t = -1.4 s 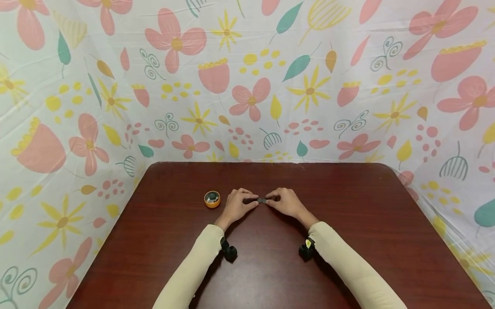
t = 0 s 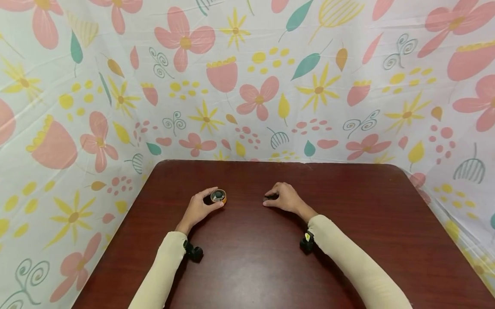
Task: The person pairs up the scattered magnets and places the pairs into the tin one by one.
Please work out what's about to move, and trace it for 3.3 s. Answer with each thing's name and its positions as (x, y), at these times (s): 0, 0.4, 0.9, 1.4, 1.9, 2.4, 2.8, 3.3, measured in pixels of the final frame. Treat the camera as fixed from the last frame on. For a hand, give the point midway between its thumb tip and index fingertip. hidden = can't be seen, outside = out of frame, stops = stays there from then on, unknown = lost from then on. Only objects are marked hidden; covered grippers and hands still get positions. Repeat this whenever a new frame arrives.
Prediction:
pair of dark round magnets: (267, 199) (267, 198) (269, 198) (267, 196) (247, 190) (224, 193) (217, 194) hidden
right hand: (272, 200) (271, 200) (274, 200) (273, 197) (252, 191) (230, 194) (226, 195) (231, 196)

